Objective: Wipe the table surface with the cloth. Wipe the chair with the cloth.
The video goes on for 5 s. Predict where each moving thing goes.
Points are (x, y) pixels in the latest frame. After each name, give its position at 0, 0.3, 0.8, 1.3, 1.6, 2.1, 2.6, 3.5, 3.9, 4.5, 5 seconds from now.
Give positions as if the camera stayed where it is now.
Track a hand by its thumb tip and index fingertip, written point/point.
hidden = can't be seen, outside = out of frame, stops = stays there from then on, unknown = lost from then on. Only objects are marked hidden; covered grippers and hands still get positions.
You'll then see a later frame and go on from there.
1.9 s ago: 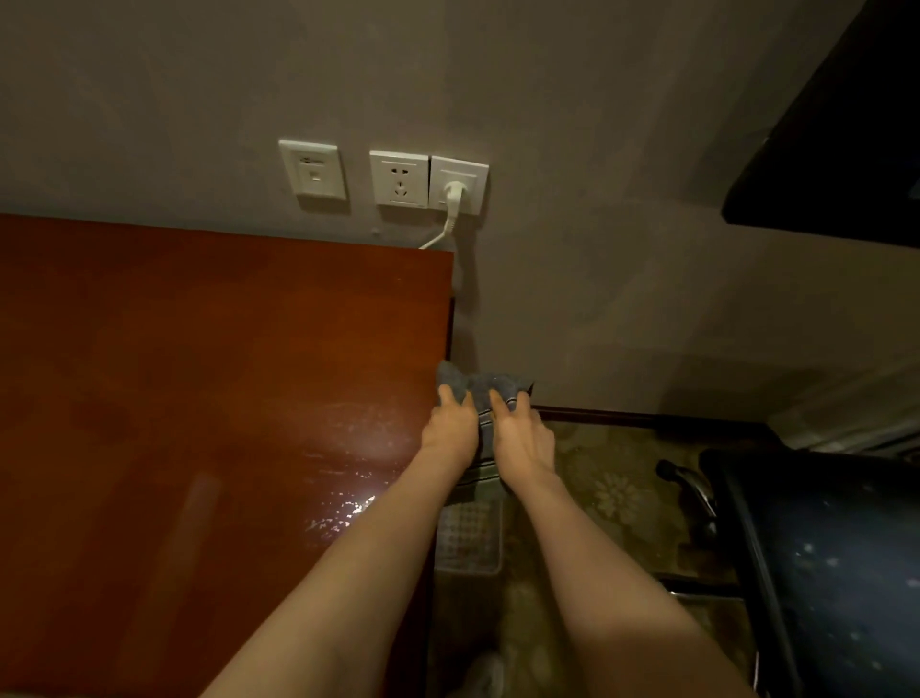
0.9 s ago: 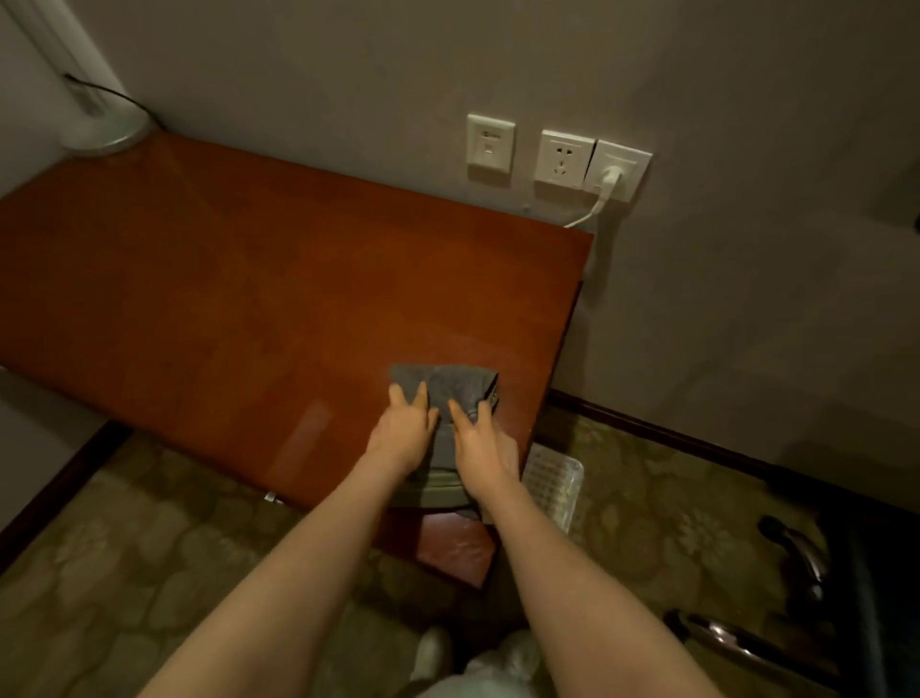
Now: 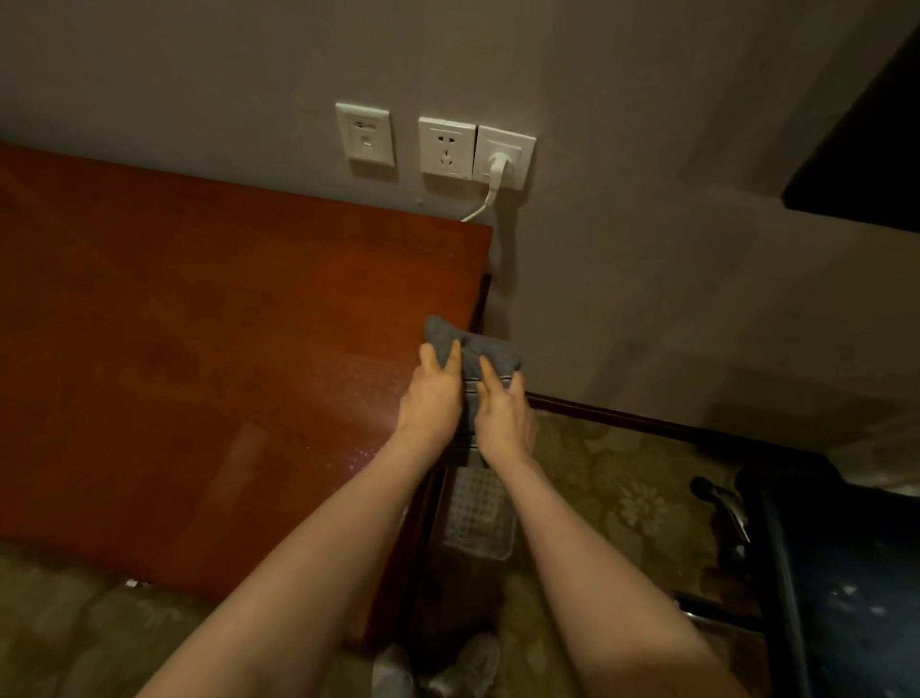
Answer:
gray striped cloth: (471, 386) (480, 391) (513, 403) (509, 394) (517, 410) (637, 538) outside outside outside outside outside
black leather swivel chair: (848, 593) (848, 593) (848, 593) (848, 593) (848, 593) (848, 593) (848, 593) outside outside outside outside
left hand: (446, 376)/(451, 331) (474, 397)/(476, 384) (497, 378)/(506, 348) (491, 358)/(505, 328) (511, 357)/(511, 330) (641, 472)/(634, 433) outside outside outside outside outside
right hand: (482, 385)/(483, 353) (490, 413)/(488, 399) (528, 400)/(527, 360) (531, 382)/(531, 350) (542, 387)/(541, 370) (678, 513)/(672, 487) outside unknown

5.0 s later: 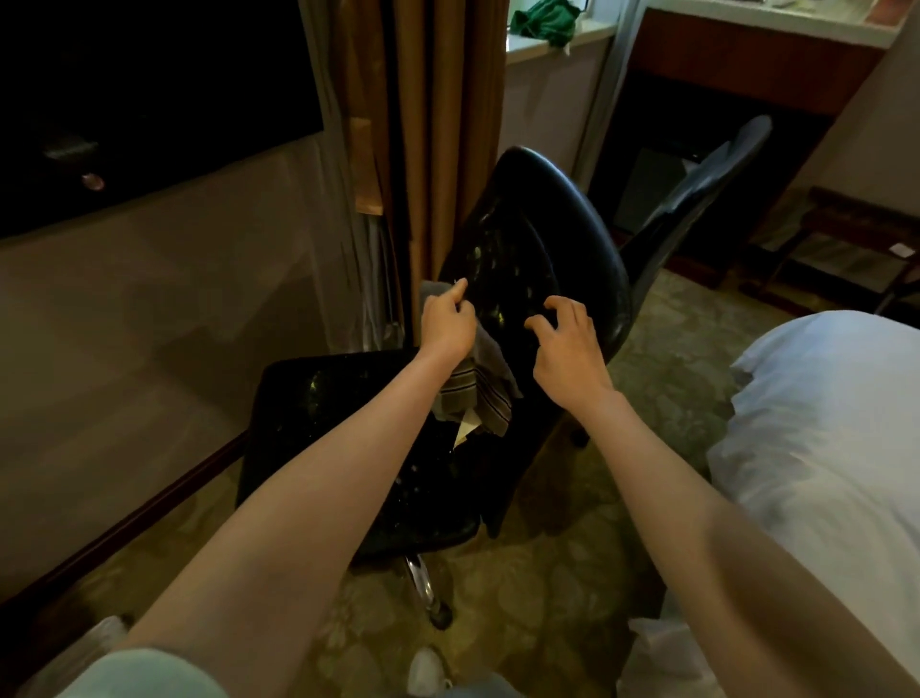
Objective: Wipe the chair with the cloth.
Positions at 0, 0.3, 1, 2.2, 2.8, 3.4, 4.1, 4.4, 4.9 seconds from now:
gray striped cloth: (474, 367) (470, 348) (495, 311) (499, 151) (514, 225) (475, 259) (536, 236) (530, 283) (538, 211)
black leather swivel chair: (460, 410) (460, 405) (450, 389) (431, 367) stops
left hand: (460, 301)/(456, 277) (457, 282)/(454, 260) (478, 250)/(468, 231) (482, 103)/(479, 88) (488, 229)/(488, 229) (454, 238)/(461, 241) (518, 234)/(523, 248) (516, 281)/(518, 298) (540, 213)/(537, 201)
right hand: (543, 343)/(532, 312) (552, 331)/(543, 304) (553, 288)/(538, 267) (525, 173)/(521, 116) (520, 258)/(518, 237) (484, 249)/(475, 233) (556, 275)/(545, 241) (545, 323)/(535, 289) (548, 236)/(542, 204)

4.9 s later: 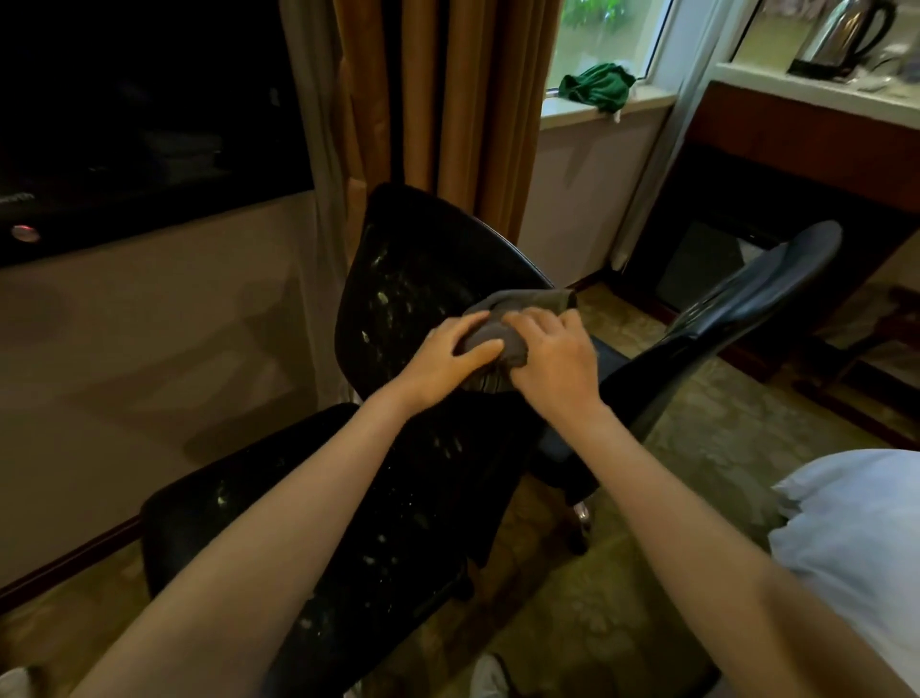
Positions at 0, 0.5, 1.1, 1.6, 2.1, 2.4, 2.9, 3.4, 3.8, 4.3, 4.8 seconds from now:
gray striped cloth: (503, 334) (519, 381) (501, 329) (424, 422) (428, 299) (400, 390) (398, 256) (364, 342) (378, 244) (356, 339) (360, 239)
left hand: (500, 342)/(504, 322) (518, 419)/(518, 394) (485, 350)/(487, 303) (414, 442)/(422, 419) (432, 355)/(413, 301) (390, 418)/(386, 411) (380, 288)/(380, 248) (350, 352)/(357, 345) (362, 262)/(366, 229) (345, 353)/(345, 355) (346, 258)/(347, 243)
right hand: (515, 365)/(513, 324) (529, 417)/(532, 379) (501, 360)/(506, 331) (429, 424)/(426, 398) (443, 338)/(440, 311) (415, 426)/(409, 407) (410, 287)/(405, 266) (372, 340)/(362, 326) (384, 253)/(369, 219) (363, 332)/(352, 332) (366, 247)/(349, 229)

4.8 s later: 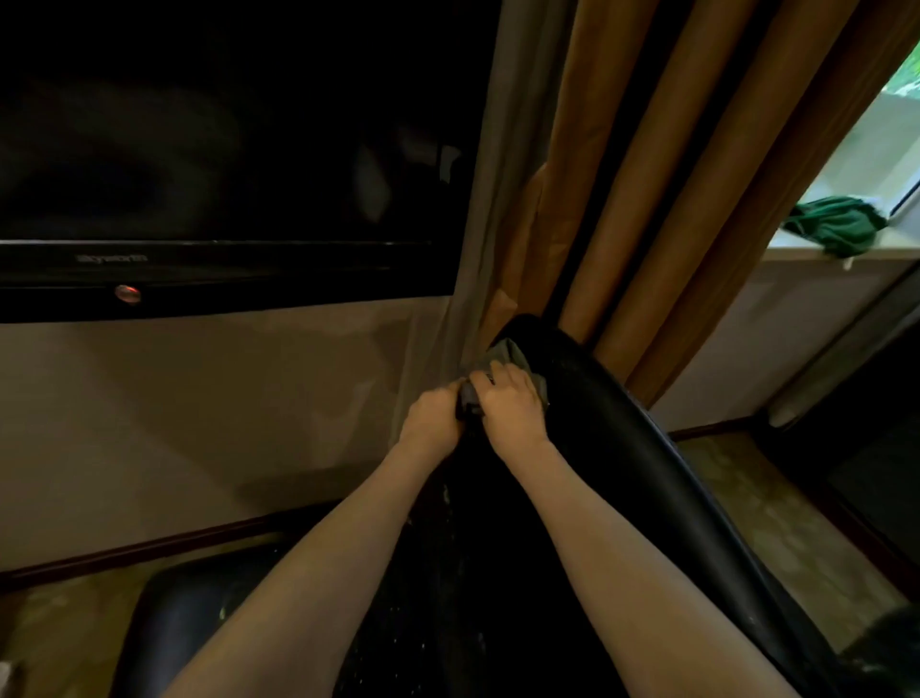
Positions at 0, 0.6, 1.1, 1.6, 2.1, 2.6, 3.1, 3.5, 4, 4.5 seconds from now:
gray striped cloth: (486, 384) (457, 378) (440, 425) (480, 392) (563, 315) (554, 339) (520, 326) (524, 415) (523, 501) (498, 462)
left hand: (460, 407)/(468, 382) (443, 392)/(441, 381) (422, 435)/(417, 435) (476, 404)/(470, 396) (565, 332)/(550, 306) (551, 332)/(541, 315) (509, 334)/(506, 311) (492, 439)/(502, 419) (494, 524)/(501, 503) (473, 485)/(481, 461)
right hand: (490, 398)/(476, 365) (466, 383)/(453, 353) (447, 427)/(438, 403) (487, 396)/(481, 388) (590, 321)/(566, 293) (563, 327)/(547, 317) (539, 326)/(518, 292) (520, 432)/(508, 401) (524, 528)/(501, 495) (501, 481)/(478, 438)

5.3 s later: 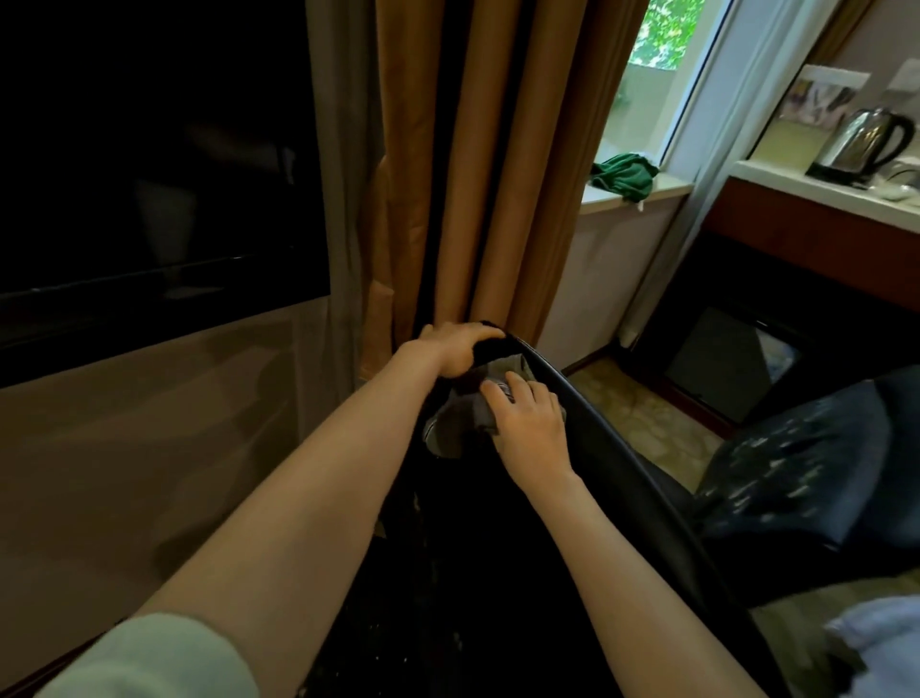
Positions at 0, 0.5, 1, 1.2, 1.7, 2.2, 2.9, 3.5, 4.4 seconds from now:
gray striped cloth: (476, 403) (443, 388) (421, 388) (453, 393) (402, 376) (437, 377) (469, 358) (467, 419) (443, 540)
left hand: (460, 353)/(502, 330) (438, 335)/(480, 310) (444, 382)/(442, 344) (467, 397)/(448, 361) (401, 368)/(380, 363) (437, 374)/(417, 365) (469, 354)/(442, 342) (479, 429)/(450, 402) (440, 534)/(415, 515)
right hand: (497, 451)/(493, 408) (460, 404)/(448, 367) (434, 383)/(424, 326) (484, 405)/(487, 315) (508, 413)/(505, 337) (503, 401)/(500, 327) (497, 327)/(503, 312) (498, 330)/(496, 313) (625, 545)/(648, 464)

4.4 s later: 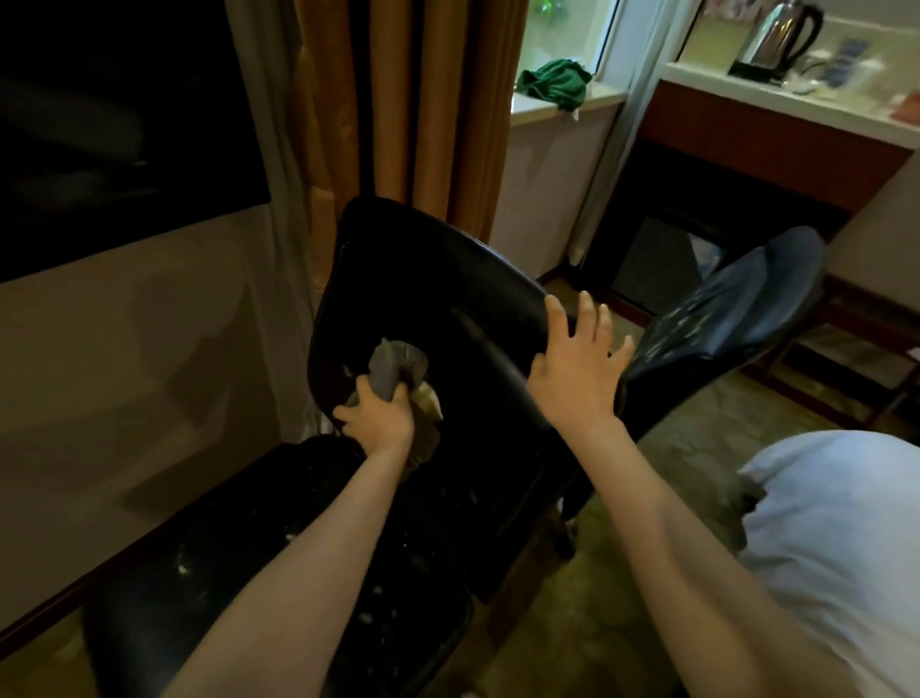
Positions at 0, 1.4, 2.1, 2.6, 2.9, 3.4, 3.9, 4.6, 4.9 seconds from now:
gray striped cloth: (401, 389) (415, 516) (450, 449) (538, 412) (514, 514) (500, 532) (416, 421) (357, 425) (348, 405)
left hand: (397, 381)/(376, 375) (416, 514)/(396, 517) (452, 449)/(424, 440) (559, 437)/(535, 405) (513, 524)/(488, 490) (517, 525)/(501, 491) (414, 419)/(399, 420) (354, 422)/(341, 424) (352, 405)/(335, 407)
right hand: (540, 356)/(554, 293) (520, 352)/(530, 308) (562, 324)/(546, 281) (582, 345)/(579, 323) (572, 356)/(579, 336) (578, 380)/(575, 366) (469, 425)/(447, 373) (401, 395)/(384, 347) (389, 368)/(378, 323)

